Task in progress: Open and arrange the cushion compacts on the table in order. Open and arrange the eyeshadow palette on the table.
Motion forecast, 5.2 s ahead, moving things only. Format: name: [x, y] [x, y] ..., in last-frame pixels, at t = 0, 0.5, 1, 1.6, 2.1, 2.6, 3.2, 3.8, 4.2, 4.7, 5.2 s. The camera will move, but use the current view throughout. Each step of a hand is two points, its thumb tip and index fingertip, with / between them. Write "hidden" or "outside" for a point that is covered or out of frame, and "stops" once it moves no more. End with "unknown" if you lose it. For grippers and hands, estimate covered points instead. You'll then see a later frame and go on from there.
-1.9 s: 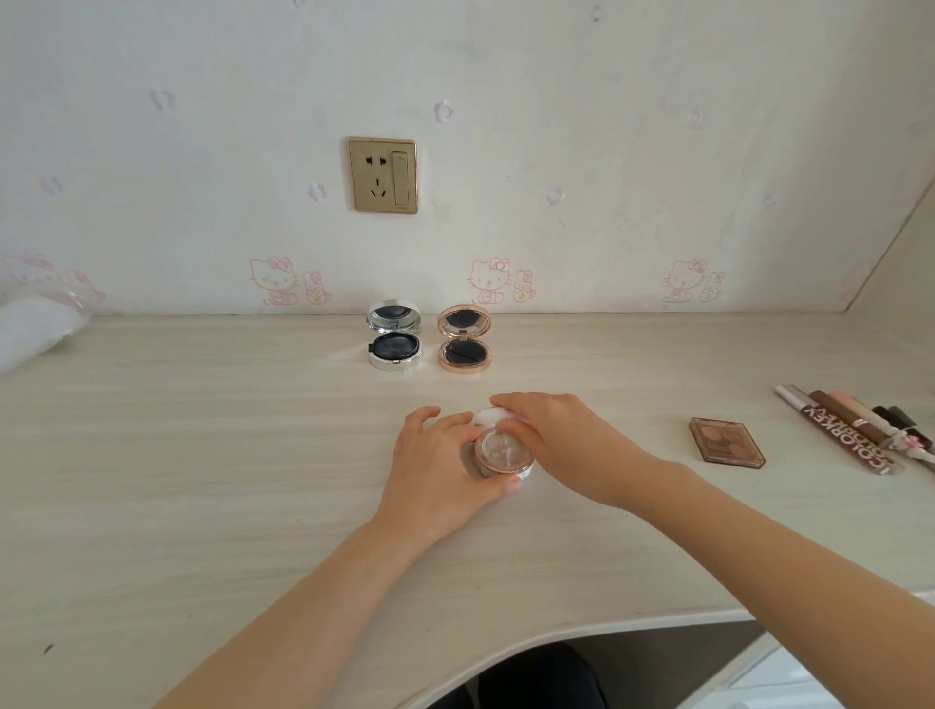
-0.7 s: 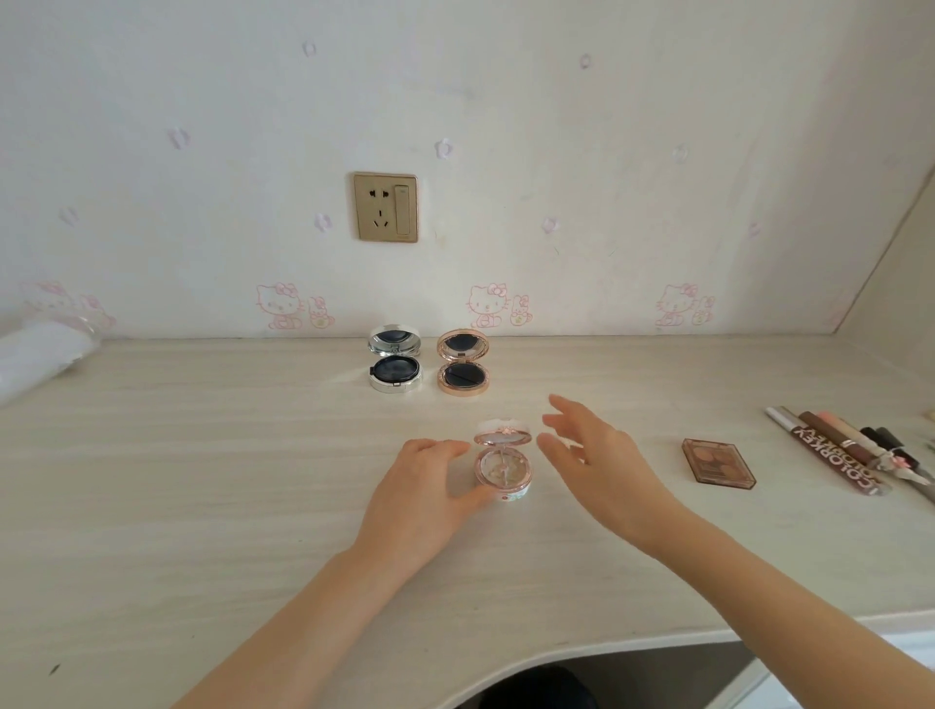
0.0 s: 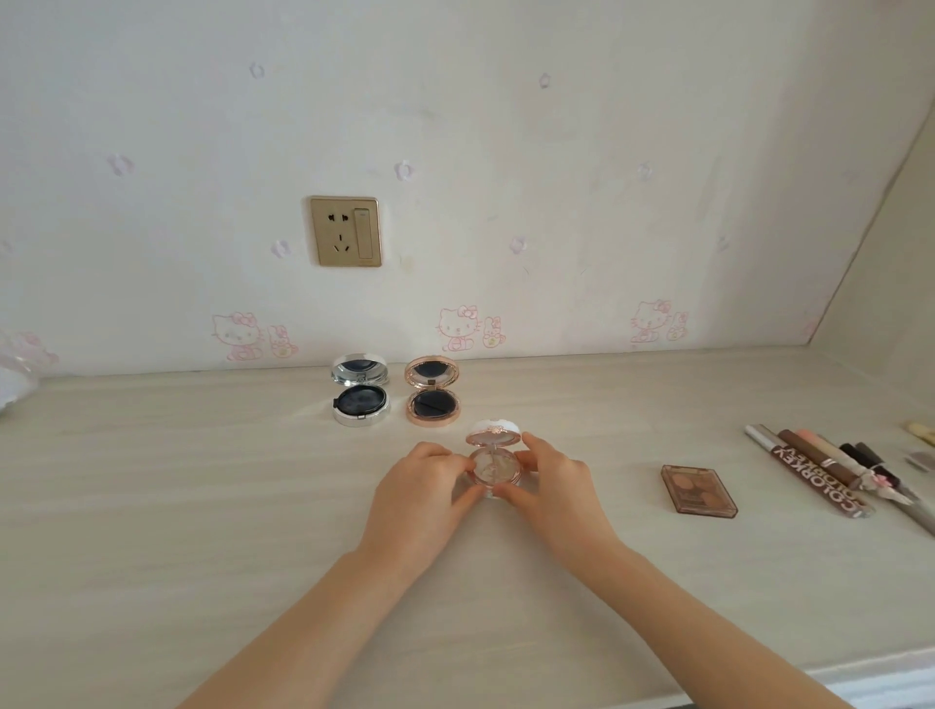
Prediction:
small white and rose-gold round compact: [495, 458] [508, 409] [497, 389] stops
brown four-pan eyeshadow palette: [698, 491] [698, 491] [698, 491] [698, 491] [696, 490] [694, 488] [684, 485] [564, 490] [499, 510] [466, 488] [462, 486]
left hand: [487, 479]/[484, 462] [497, 440]/[486, 434] [486, 422]/[475, 419] [486, 429]/[480, 418] [591, 454]/[588, 429] [686, 475]/[649, 457] [668, 478]/[665, 448] [552, 489]/[547, 463] [485, 506]/[481, 484] [438, 475]/[478, 487] [438, 472]/[473, 480]
right hand: [489, 486]/[501, 449] [507, 428]/[529, 391] [503, 405]/[512, 379] [526, 404]/[535, 385] [654, 446]/[653, 426] [715, 478]/[728, 508] [710, 472]/[711, 462] [585, 502]/[578, 449] [495, 536]/[501, 468] [460, 512]/[470, 462] [460, 515]/[453, 467]

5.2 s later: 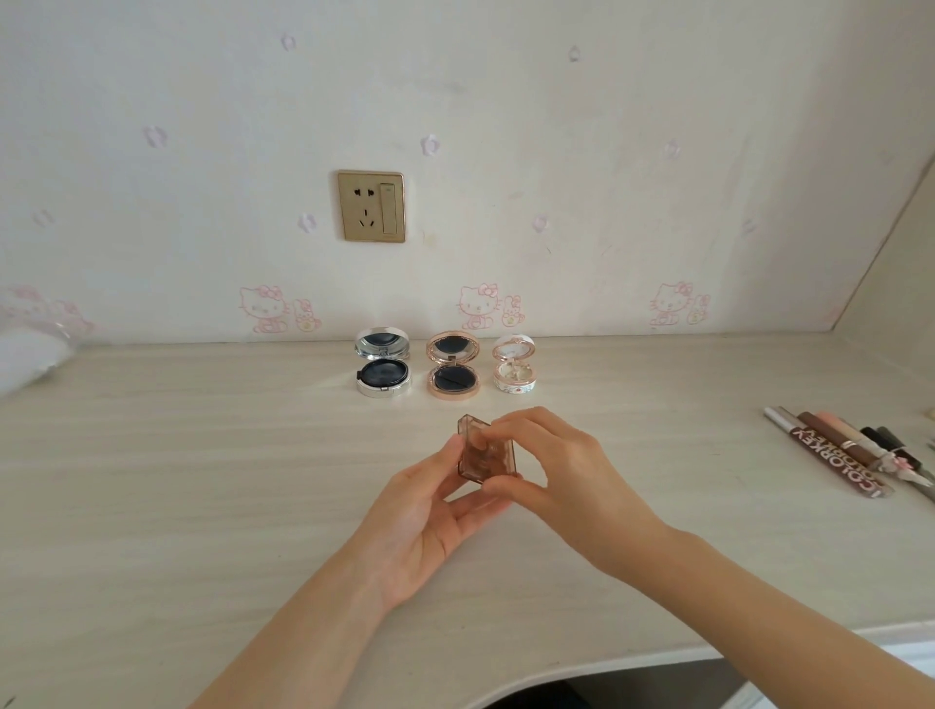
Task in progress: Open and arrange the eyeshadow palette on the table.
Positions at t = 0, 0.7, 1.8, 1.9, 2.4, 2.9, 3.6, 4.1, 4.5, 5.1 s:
brown four-pan eyeshadow palette: [486, 452] [491, 468] [494, 486] [494, 486] [494, 487] [494, 487] [456, 455] [384, 433] [379, 419] [377, 419]
left hand: [463, 437]/[497, 447] [465, 452]/[491, 459] [483, 505]/[487, 466] [483, 506]/[489, 468] [485, 506]/[489, 468] [483, 503]/[482, 468] [442, 470]/[451, 437] [372, 447]/[379, 422] [366, 434]/[368, 412] [367, 447]/[374, 412]
right hand: [485, 478]/[477, 433] [515, 425]/[496, 415] [495, 436]/[477, 435] [496, 430]/[478, 429] [496, 436]/[476, 434] [519, 492]/[527, 448] [471, 468]/[466, 447] [396, 439]/[403, 419] [391, 429]/[401, 415] [423, 442]/[429, 404]

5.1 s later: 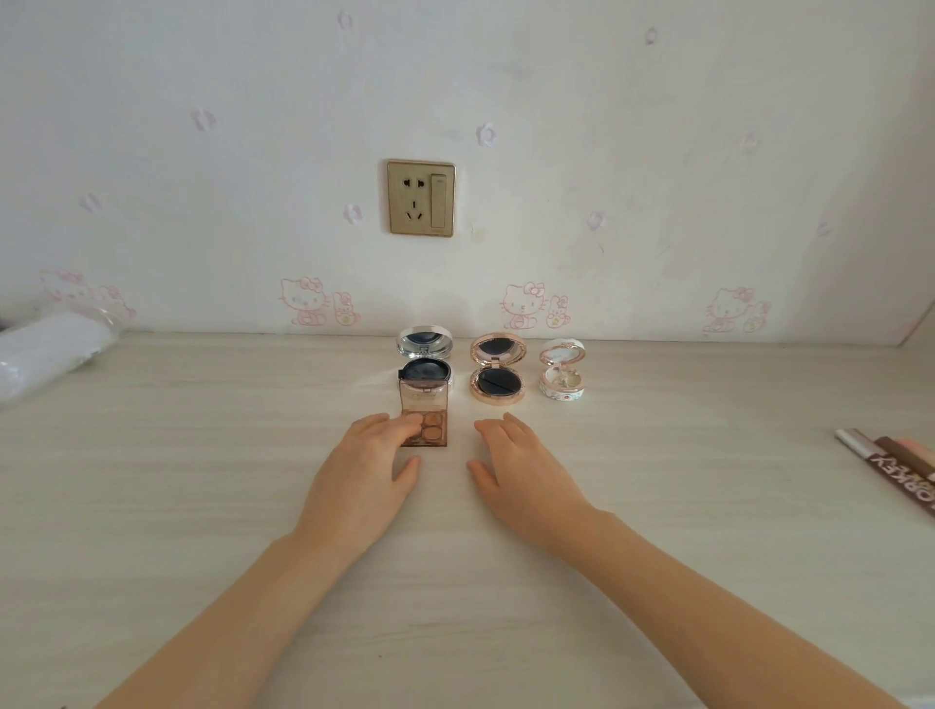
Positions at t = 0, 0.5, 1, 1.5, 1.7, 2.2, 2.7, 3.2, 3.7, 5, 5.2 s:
mauve eyeshadow in clear square case: hidden outside outside outside outside outside outside outside outside [621, 477] [605, 474]
left hand: [414, 454]/[421, 416] [591, 503]/[602, 466] [823, 518]/[830, 489] outside outside outside outside outside outside [610, 469]/[613, 477] [591, 454]/[612, 469]
right hand: [472, 452]/[477, 410] [667, 529]/[661, 487] outside/[926, 507] outside outside outside outside outside outside [611, 496]/[616, 445] [597, 491]/[598, 440]

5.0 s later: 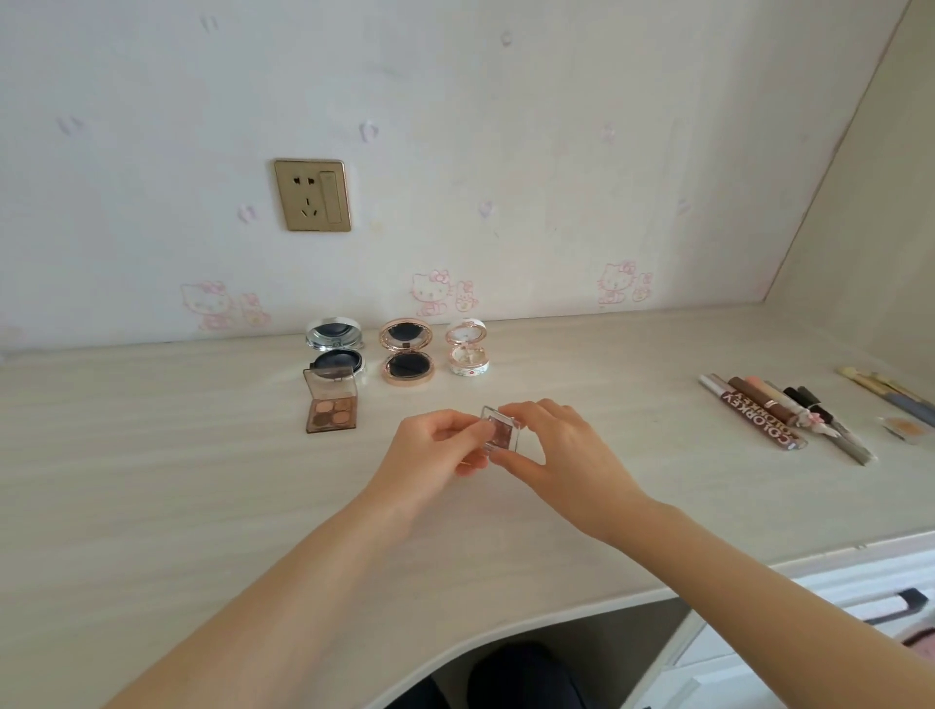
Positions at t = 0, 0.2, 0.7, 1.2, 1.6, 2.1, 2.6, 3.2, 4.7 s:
mauve eyeshadow in clear square case: [500, 431] [483, 429] [474, 430] [471, 434] [465, 434] [461, 424] [465, 421] [466, 430] [437, 460]
left hand: [489, 425]/[494, 432] [469, 413]/[490, 424] [462, 417]/[483, 424] [463, 421]/[482, 421] [455, 421]/[480, 424] [468, 449]/[455, 398] [446, 443]/[440, 397] [454, 418]/[474, 424] [424, 470]/[422, 458]
right hand: [489, 448]/[498, 404] [475, 444]/[478, 401] [468, 453]/[471, 403] [464, 453]/[461, 407] [461, 454]/[452, 409] [475, 417]/[465, 437] [460, 430]/[470, 404] [458, 447]/[455, 415] [430, 419]/[425, 422]

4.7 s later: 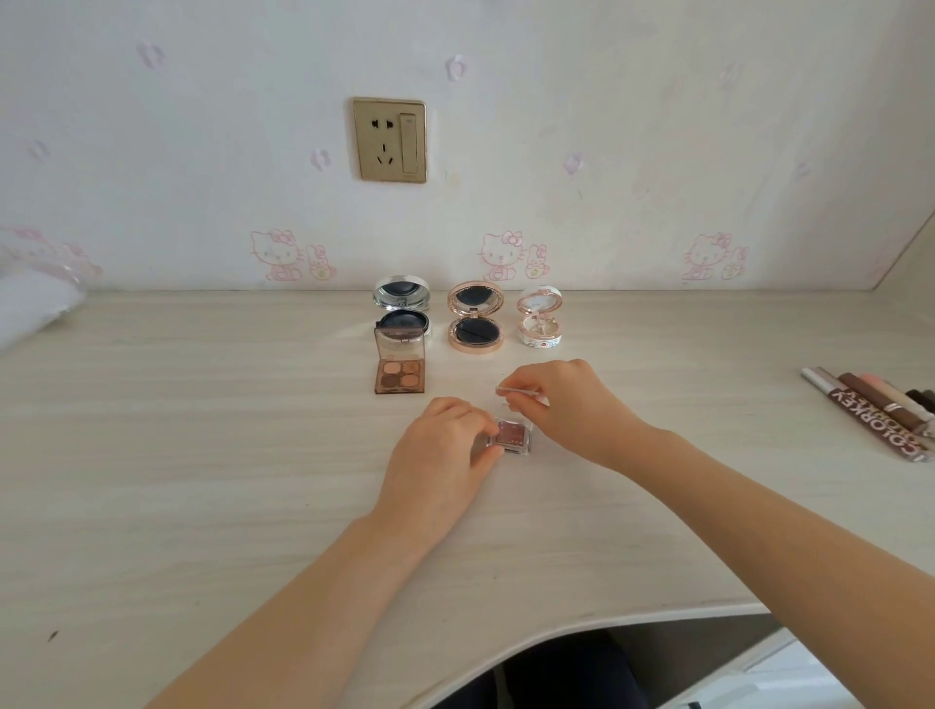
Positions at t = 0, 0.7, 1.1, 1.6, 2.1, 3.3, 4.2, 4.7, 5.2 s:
mauve eyeshadow in clear square case: [511, 434] [511, 434] [494, 412] [486, 379] stops
left hand: [499, 444]/[496, 430] [500, 443]/[499, 432] [481, 428]/[475, 424] [458, 414]/[461, 404] [463, 397]/[459, 387] [920, 429]/[922, 417] outside outside outside
right hand: [508, 390]/[500, 393] [526, 451]/[531, 417] [512, 419]/[509, 406] [498, 381]/[498, 367] [501, 379]/[504, 347] outside outside outside outside

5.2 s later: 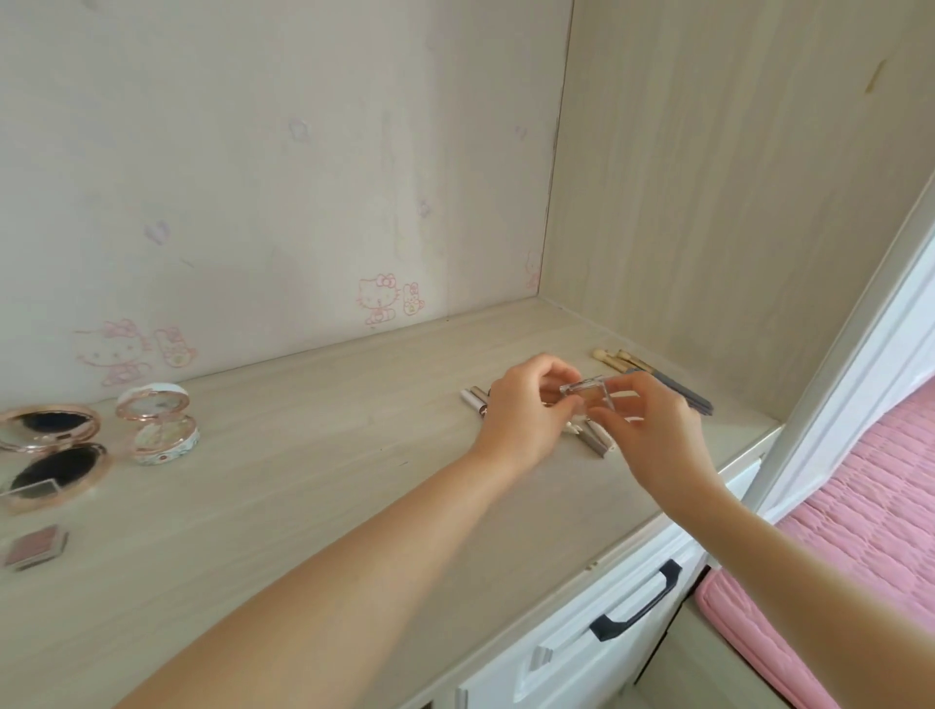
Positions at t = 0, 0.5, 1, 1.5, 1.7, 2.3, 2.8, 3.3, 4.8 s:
orange eyeshadow in clear square case: [587, 396] [388, 451] [157, 549] [21, 599] [3, 610] outside [120, 589] [126, 615] [121, 617]
left hand: [576, 401]/[580, 383] [384, 448]/[381, 433] [134, 531]/[143, 520] outside/[52, 576] outside/[31, 586] outside/[33, 600] [56, 614]/[55, 576] [105, 643]/[112, 624] [103, 644]/[108, 617]
right hand: [589, 404]/[597, 392] [404, 459]/[400, 414] [161, 586]/[154, 509] [42, 636]/[38, 562] outside/[1, 569] [3, 603]/[1, 573] [141, 539]/[120, 523] [127, 564]/[117, 553] [173, 578]/[182, 529]

